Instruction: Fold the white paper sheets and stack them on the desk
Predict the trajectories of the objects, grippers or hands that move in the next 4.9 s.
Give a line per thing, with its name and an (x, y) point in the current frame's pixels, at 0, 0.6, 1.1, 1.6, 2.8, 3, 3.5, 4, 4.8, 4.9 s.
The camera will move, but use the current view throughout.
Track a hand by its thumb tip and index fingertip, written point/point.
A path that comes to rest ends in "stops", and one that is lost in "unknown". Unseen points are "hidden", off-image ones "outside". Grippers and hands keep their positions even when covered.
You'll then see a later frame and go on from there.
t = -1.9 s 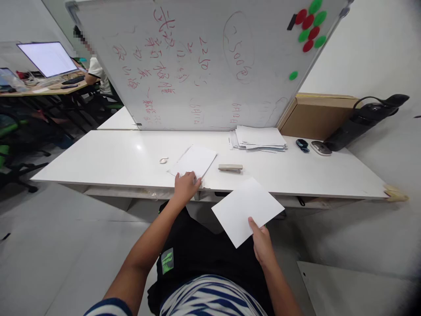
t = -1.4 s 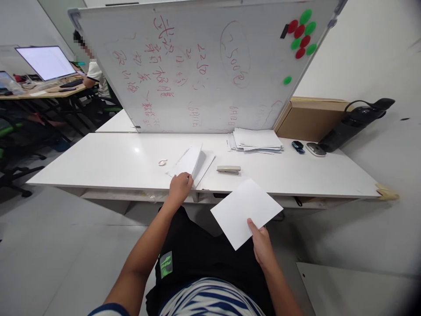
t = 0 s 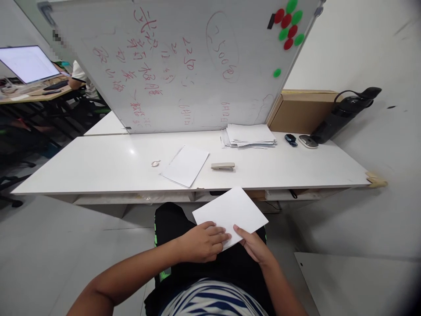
bundle of white paper sheets: (231, 215) (235, 213) (228, 220) (233, 216) (228, 223) (222, 229) (222, 184) (217, 164) (220, 161) (222, 162)
white sheet with handwriting: (186, 166) (186, 166) (187, 165) (194, 192) (222, 223) (222, 230) hidden hidden hidden hidden
left hand: (218, 254)/(220, 248) (192, 187)/(189, 177) (186, 185)/(189, 182) (185, 189)/(187, 196) (209, 209)/(208, 204) (215, 220)/(218, 219) (207, 191)/(208, 193) (209, 171)/(211, 172) (213, 175)/(214, 176) (212, 172)/(209, 167)
right hand: (236, 225)/(231, 215) (239, 217)/(241, 207) (237, 217)/(235, 214) (238, 216)/(235, 212) (238, 222)/(232, 218) (232, 226)/(227, 224) (225, 198)/(220, 193) (221, 172)/(218, 170) (218, 175)/(218, 171) (222, 174)/(222, 170)

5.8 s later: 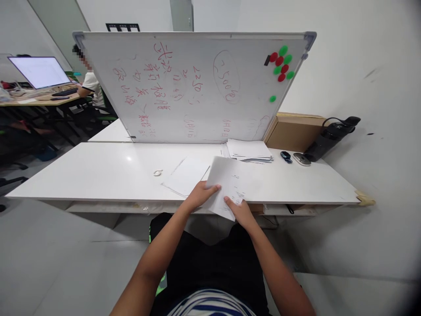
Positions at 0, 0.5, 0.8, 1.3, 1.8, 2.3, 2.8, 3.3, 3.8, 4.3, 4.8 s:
bundle of white paper sheets: (227, 186) (273, 215) (267, 213) (263, 210) (259, 211) (259, 212) stops
beige stapler: hidden (226, 180) (224, 192) hidden hidden hidden hidden hidden hidden hidden hidden
left hand: (220, 188)/(219, 190) (229, 183)/(227, 181) (229, 195)/(223, 190) (237, 180)/(232, 175) (238, 180)/(230, 175) (238, 181)/(230, 177) (238, 183)/(230, 172) (235, 184)/(235, 177) stops
right hand: (226, 199)/(226, 193) (261, 221)/(261, 220) (249, 216)/(253, 213) (245, 214)/(249, 210) (241, 215)/(244, 211) (240, 216)/(244, 213) (240, 217)/(244, 214) (240, 217)/(245, 213) (240, 219)/(244, 214) stops

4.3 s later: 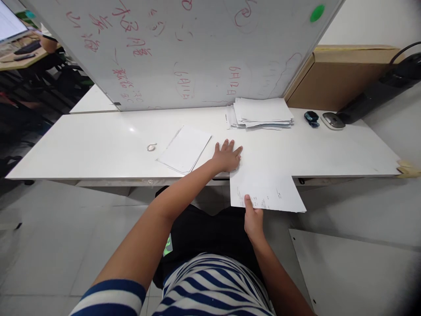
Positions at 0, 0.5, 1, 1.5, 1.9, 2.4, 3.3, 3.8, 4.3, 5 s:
bundle of white paper sheets: (265, 190) (265, 190) (265, 191) (264, 191) (266, 190) (295, 197) (299, 123) (260, 110) (260, 108) (263, 112)
right hand: (246, 196)/(248, 191) (246, 197)/(247, 192) (245, 198)/(243, 193) (245, 198)/(242, 193) (246, 196)/(245, 190) (268, 198)/(265, 192) (274, 133)/(268, 138) (253, 117)/(253, 118) (247, 111)/(242, 118) (250, 144)/(253, 152)

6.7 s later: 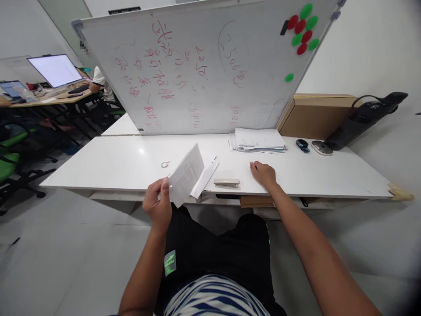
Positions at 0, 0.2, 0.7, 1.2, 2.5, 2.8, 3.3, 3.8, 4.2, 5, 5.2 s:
white sheets with printed table: (186, 176) (179, 195) (220, 239) (219, 208) (232, 207) (230, 206) (207, 179) (194, 175) (194, 184) (192, 192) (190, 193)
left hand: (166, 184)/(167, 181) (157, 192)/(157, 188) (218, 239)/(217, 235) (184, 211)/(177, 203) (192, 208)/(194, 203) (189, 206)/(187, 198) (174, 190)/(172, 187) (190, 197)/(195, 200) (187, 202)/(188, 208) (190, 212)/(193, 220) (189, 214)/(191, 223)
right hand: (253, 164)/(254, 171) (260, 166)/(256, 173) (234, 242)/(217, 228) (246, 219)/(247, 217) (260, 214)/(263, 211) (258, 212)/(261, 209) (229, 175)/(232, 174) (212, 164)/(214, 163) (206, 196)/(209, 192) (203, 203)/(204, 210) (201, 200)/(200, 204)

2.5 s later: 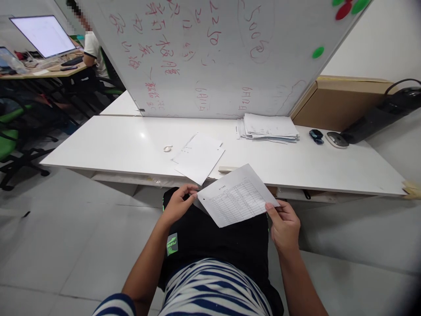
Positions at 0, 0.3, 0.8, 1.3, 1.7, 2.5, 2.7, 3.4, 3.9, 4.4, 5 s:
white sheets with printed table: (237, 196) (235, 195) (212, 166) (197, 161) (196, 171) (195, 179) (193, 180) (261, 197) (267, 211) (267, 212) (263, 214)
left hand: (196, 194)/(198, 189) (193, 192)/(191, 184) (178, 175)/(175, 172) (194, 183)/(198, 186) (191, 188)/(192, 193) (193, 198)/(197, 205) (192, 199)/(194, 209) (219, 193)/(219, 201) (198, 172)/(200, 169) (198, 174)/(200, 172) (198, 174)/(198, 172)
right hand: (267, 204)/(270, 201) (265, 202)/(267, 199) (238, 162)/(240, 162) (219, 150)/(220, 149) (211, 183)/(214, 179) (208, 190)/(208, 196) (206, 187)/(205, 191) (260, 203)/(270, 192) (261, 219)/(272, 209) (262, 218)/(272, 209) (259, 221)/(270, 212)

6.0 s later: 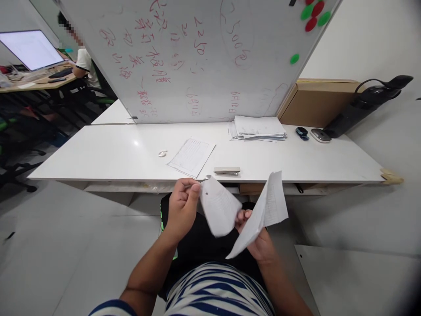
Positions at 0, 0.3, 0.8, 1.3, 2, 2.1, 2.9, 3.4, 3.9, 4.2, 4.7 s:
beige stapler: (227, 170) (227, 170) (227, 170) (227, 170) (227, 170) (227, 170) (227, 170) (250, 151) (271, 147) stops
white sheets with printed table: (264, 211) (235, 209) (240, 206) (242, 205) (245, 205) (240, 203) (199, 195) (170, 201) (215, 183) (233, 156) (235, 159)
thin white sheet with scribbles: (218, 206) (215, 184) (224, 189) hidden hidden hidden hidden hidden hidden hidden hidden
left hand: (196, 183)/(195, 185) (206, 188)/(205, 190) (213, 192)/(206, 195) (214, 200)/(215, 191) (222, 209)/(226, 209) (222, 209)/(226, 210) (174, 192)/(176, 193) (148, 208)/(151, 204) (195, 181)/(199, 179) (212, 159)/(213, 157) (218, 162)/(219, 160)
right hand: (251, 213)/(241, 204) (236, 212)/(228, 203) (239, 209)/(240, 196) (241, 210)/(250, 194) (243, 213)/(248, 197) (245, 212)/(245, 197) (241, 188)/(233, 176) (254, 154)/(254, 151) (233, 185)/(230, 170) (243, 163)/(245, 158) (244, 165)/(244, 156)

